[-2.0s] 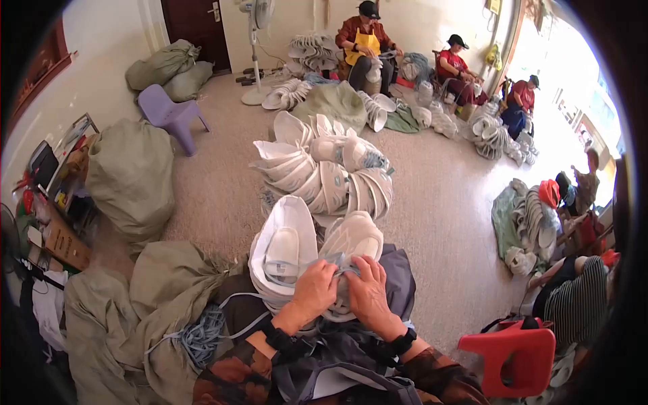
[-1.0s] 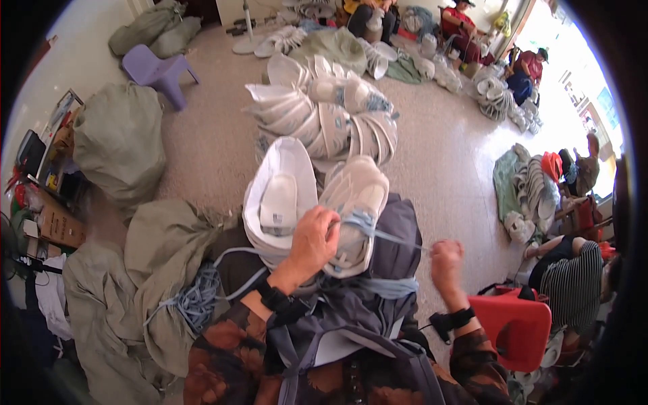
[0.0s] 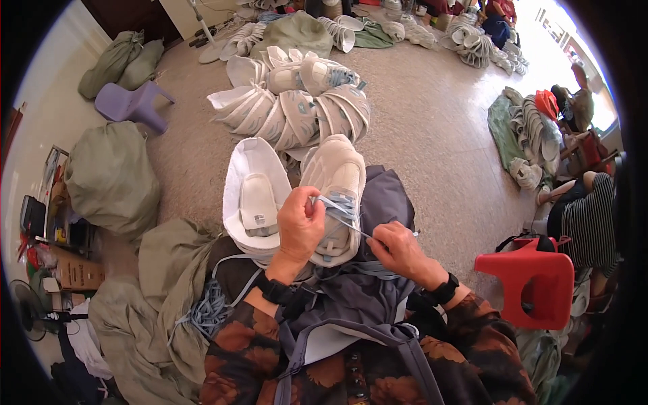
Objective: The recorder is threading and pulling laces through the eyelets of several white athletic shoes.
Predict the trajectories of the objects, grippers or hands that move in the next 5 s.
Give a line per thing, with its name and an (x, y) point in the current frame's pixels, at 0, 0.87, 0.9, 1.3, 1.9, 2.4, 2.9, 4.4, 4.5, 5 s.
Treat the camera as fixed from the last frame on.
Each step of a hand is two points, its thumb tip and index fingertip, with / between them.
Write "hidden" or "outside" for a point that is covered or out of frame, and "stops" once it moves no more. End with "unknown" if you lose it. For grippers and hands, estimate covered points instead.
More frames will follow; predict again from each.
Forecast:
light blue shoelace: (342, 211) (338, 211) (338, 211) (343, 211) (340, 209) (340, 214) (304, 218) (332, 205) (331, 205) (325, 205)
left hand: (319, 203)/(318, 195) (319, 257)/(313, 243) (317, 256)/(312, 243) (319, 251)/(324, 245) (337, 225)/(341, 217) (337, 219)/(343, 213) (333, 219)/(346, 224) (336, 228)/(339, 216) (332, 226)/(335, 216) (337, 226)/(334, 214)
right hand: (372, 241)/(382, 245) (358, 230)/(358, 219) (355, 228)/(356, 218) (372, 235)/(374, 236) (350, 224)/(348, 215) (372, 262)/(365, 266) (323, 227)/(320, 230) (351, 212)/(356, 211) (347, 213)/(353, 212) (341, 216)/(346, 211)

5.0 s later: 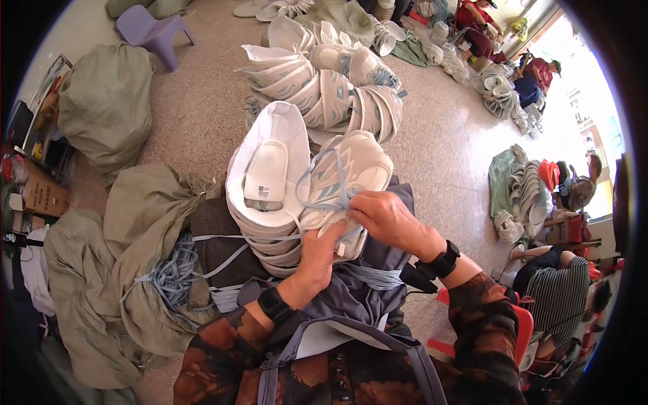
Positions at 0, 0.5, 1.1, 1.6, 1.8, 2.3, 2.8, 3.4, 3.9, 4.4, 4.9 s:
light blue shoelace: (340, 198) (328, 193) (332, 197) (348, 204) (349, 206) (348, 206) (360, 215) (356, 212) (352, 210) (345, 210) (343, 212)
right hand: (353, 214)/(359, 211) (351, 217)/(355, 214) (356, 219)/(356, 216) (356, 234)/(368, 231) (364, 232)/(374, 234) (358, 230)/(368, 232) (428, 258)/(433, 262) (371, 234)/(374, 225) (365, 239)/(370, 229) (368, 239)/(371, 230) (364, 263)/(364, 272)

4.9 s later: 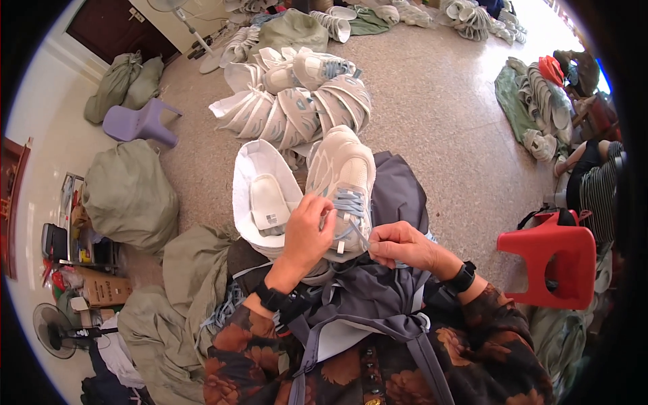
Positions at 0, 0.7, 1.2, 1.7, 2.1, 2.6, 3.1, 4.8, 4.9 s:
left hand: (336, 216)/(331, 213) (331, 249)/(340, 241) (334, 268)/(331, 254) (335, 255)/(331, 235) (330, 247)/(335, 235) (330, 246)/(336, 234) (334, 239)/(338, 225) (342, 229)/(349, 220) (341, 229)/(349, 220)
right hand: (370, 248)/(375, 258) (356, 254)/(357, 250) (445, 179)/(431, 173) (514, 156)/(489, 129) (389, 213)/(382, 204) (394, 220)/(390, 220) (363, 221)/(370, 216) stops

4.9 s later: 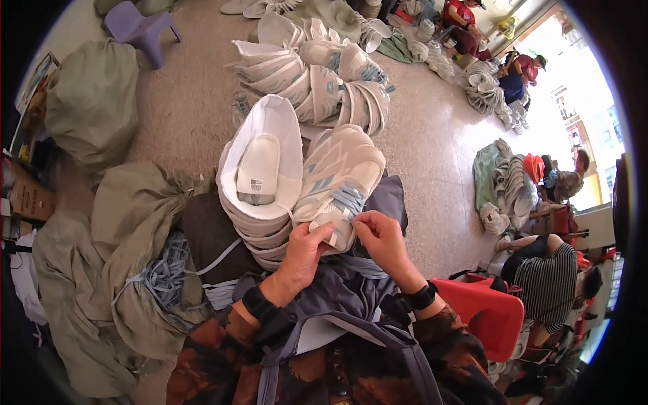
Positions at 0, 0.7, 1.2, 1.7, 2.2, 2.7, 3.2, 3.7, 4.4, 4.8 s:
white sneaker upper with blue stripes: (342, 196) (342, 196) (340, 196) (341, 197) (341, 195) (338, 197) (325, 207) (341, 201) stops
light blue shoelace: (348, 200) (348, 200) (346, 199) (348, 200) (348, 198) (343, 199) (340, 209) (333, 204) (342, 204) (337, 207)
left hand: (331, 223)/(338, 217) (330, 222)/(336, 213) (329, 224)/(336, 214) (329, 224)/(336, 215) (331, 222)/(339, 214) (332, 224)/(339, 216) (325, 242)/(329, 237) (169, 135)/(171, 130) (317, 207)/(328, 199) (230, 173)/(240, 166)
right hand: (354, 223)/(352, 223) (353, 220)/(356, 226) (350, 221)/(353, 226) (352, 221)/(353, 226) (352, 221)/(354, 221) (352, 216)/(354, 211) (317, 171)/(322, 169) (360, 226)/(366, 205) (360, 238)/(365, 240) (366, 240)/(368, 249)

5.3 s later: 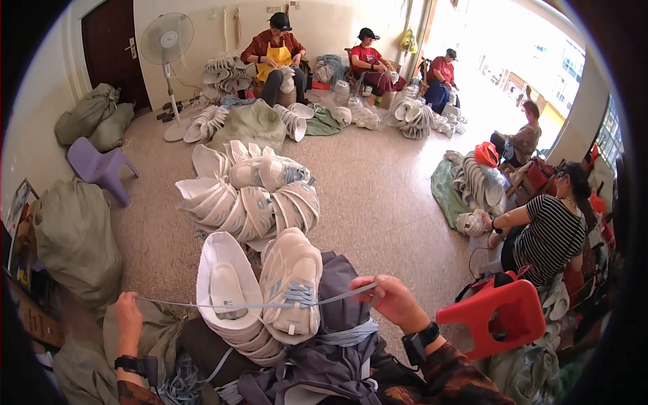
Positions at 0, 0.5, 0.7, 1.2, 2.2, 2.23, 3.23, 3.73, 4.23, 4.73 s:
left hand: (132, 300)/(134, 296) (115, 308)/(113, 309) (165, 310)/(163, 312) (275, 302)/(274, 305) (316, 326)/(311, 314) (317, 326)/(312, 312) (306, 313)/(312, 304) (254, 315)/(251, 315) (285, 329)/(281, 321) (269, 313)/(266, 311)
right hand: (378, 278)/(379, 297) (444, 254)/(441, 266) (458, 249)/(453, 257) (433, 260)/(429, 262) (326, 305)/(325, 305) (326, 305)/(325, 305) (321, 312)/(326, 306) (321, 317)/(323, 302) (324, 308)/(327, 305) (318, 323)/(328, 319)

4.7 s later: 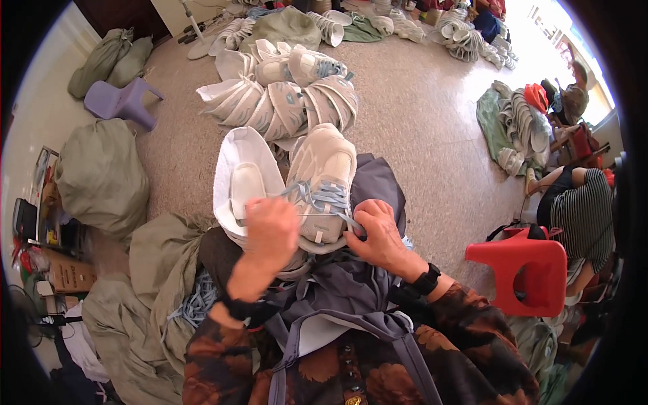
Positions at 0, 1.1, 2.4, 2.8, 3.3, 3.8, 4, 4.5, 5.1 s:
light blue shoelace: (326, 198) (303, 193) (331, 200) (330, 202) (330, 205) (334, 199) (332, 198) (332, 196) (324, 199)
left hand: (295, 219)/(292, 217) (308, 212)/(307, 200) (303, 194)/(309, 185) (308, 201)/(309, 205) (313, 211)/(309, 204) (329, 223)/(329, 216) (328, 223)/(328, 215) (339, 226)/(339, 219) (201, 189)/(207, 184)
right hand: (349, 235)/(361, 230) (326, 223)/(318, 205) (364, 218)/(365, 206) (360, 233)/(369, 235) (384, 271)/(392, 271) (351, 289)/(356, 285) (351, 280)/(355, 275) (353, 274)/(357, 270) (463, 194)/(456, 217)

